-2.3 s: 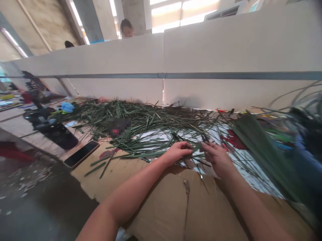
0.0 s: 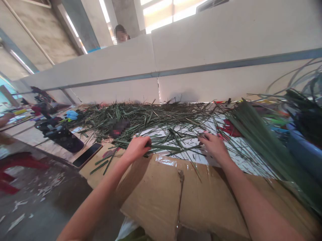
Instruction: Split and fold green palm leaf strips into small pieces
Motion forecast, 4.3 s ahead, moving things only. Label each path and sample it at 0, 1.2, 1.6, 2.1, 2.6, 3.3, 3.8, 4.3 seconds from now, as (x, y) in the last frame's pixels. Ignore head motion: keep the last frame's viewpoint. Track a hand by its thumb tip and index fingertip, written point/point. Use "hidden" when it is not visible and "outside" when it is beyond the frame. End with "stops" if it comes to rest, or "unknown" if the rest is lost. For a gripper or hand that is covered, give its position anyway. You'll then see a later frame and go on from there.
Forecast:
green palm leaf strip: (161, 147) (188, 129) (193, 132) (194, 132) (191, 117) (193, 125) (193, 126) (198, 128)
small dark thread snips: (204, 135) (212, 126) (213, 126) (213, 126) (198, 134) hidden hidden hidden
left hand: (149, 148)/(151, 146) (179, 136)/(179, 140) (185, 137)/(189, 131) (185, 137)/(187, 133) (184, 128)/(180, 130) (186, 135)/(182, 137) (185, 137)/(182, 138) (187, 139)/(185, 141)
right hand: (198, 137)/(200, 142) (200, 129)/(201, 129) (201, 128)/(202, 132) (201, 128)/(203, 131) (197, 128)/(192, 136) (187, 134)/(184, 138) (185, 135)/(183, 141) (186, 135)/(189, 144)

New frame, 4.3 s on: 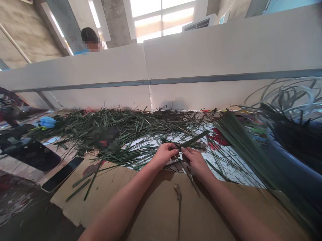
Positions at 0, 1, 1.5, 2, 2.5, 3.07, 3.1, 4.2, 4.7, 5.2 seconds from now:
green palm leaf strip: (193, 140) (181, 140) (183, 151) (187, 145) (176, 141) (168, 139) (167, 139) (170, 140) stops
small dark thread snips: hidden hidden (197, 140) (204, 138) (195, 145) (189, 151) (188, 151) hidden hidden hidden
left hand: (183, 151)/(180, 153) (181, 144)/(180, 145) (183, 154)/(181, 155) (185, 153)/(180, 152) (175, 141)/(172, 141) (176, 142)/(173, 143) (176, 142)/(173, 143) (178, 144)/(175, 144) (179, 145)/(176, 146) (180, 147)/(177, 147)
right hand: (182, 147)/(184, 156) (180, 155)/(179, 161) (191, 143)/(191, 143) (194, 143)/(197, 141) (186, 147)/(191, 150) (186, 144)/(187, 150) (186, 144)/(187, 150) (183, 147)/(187, 154) stops

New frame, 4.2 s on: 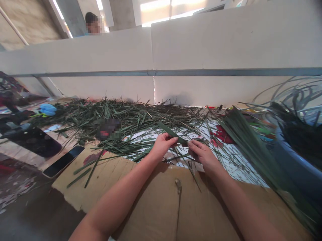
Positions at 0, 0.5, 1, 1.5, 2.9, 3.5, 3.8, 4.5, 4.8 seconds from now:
green palm leaf strip: (173, 135) (173, 135) (174, 136) (175, 137) (178, 138) (179, 139) (179, 140) stops
left hand: (181, 138)/(178, 139) (182, 140)/(178, 141) (183, 142)/(180, 142) (186, 145)/(183, 144) (184, 141)/(180, 143) (188, 144)/(184, 146) (182, 138)/(179, 140) (186, 143)/(182, 145) (181, 137)/(177, 141)

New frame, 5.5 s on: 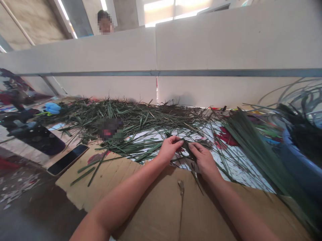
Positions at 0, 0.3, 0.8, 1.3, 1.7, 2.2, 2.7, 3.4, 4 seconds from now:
green palm leaf strip: (185, 144) (185, 144) (186, 145) (186, 140) (186, 136) (188, 144) (189, 136) (191, 139) (190, 139)
small dark thread snips: hidden hidden hidden hidden (212, 132) (203, 139) (197, 147) (197, 149) hidden
left hand: (187, 142)/(183, 143) (188, 142)/(183, 143) (188, 142)/(184, 143) (175, 133)/(170, 135) (175, 134)/(168, 134) (186, 143)/(185, 146) (189, 141)/(185, 142) (192, 143)/(188, 145) (191, 144)/(185, 145)

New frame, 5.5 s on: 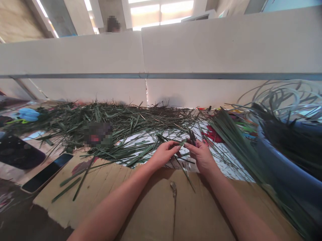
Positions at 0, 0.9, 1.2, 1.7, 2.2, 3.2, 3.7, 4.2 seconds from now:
green palm leaf strip: (181, 145) (179, 143) (176, 140) (178, 142) (177, 136) (168, 138) (166, 136) (165, 137)
small dark thread snips: (192, 138) (193, 139) (194, 137) (191, 138) (198, 137) (185, 141) (180, 146) (181, 150)
left hand: (182, 147)/(183, 148) (179, 146)/(178, 146) (177, 146)/(175, 146) (174, 144)/(174, 142) (171, 136)/(168, 135) (175, 140)/(172, 143) (173, 139)/(169, 142) (173, 140)/(170, 142)
right hand: (184, 143)/(185, 142) (183, 143)/(185, 143) (185, 141)/(186, 140) (183, 141)/(182, 142) (186, 140)/(187, 140) (180, 143)/(181, 148) (179, 144)/(179, 151) (178, 145)/(179, 152)

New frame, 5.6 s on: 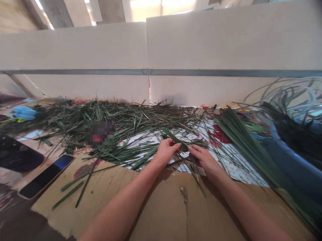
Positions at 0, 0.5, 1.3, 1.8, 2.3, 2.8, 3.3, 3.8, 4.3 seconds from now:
green palm leaf strip: (175, 139) (176, 139) (177, 140) (179, 141) (179, 142) (181, 143) (182, 143) (183, 145) (184, 145)

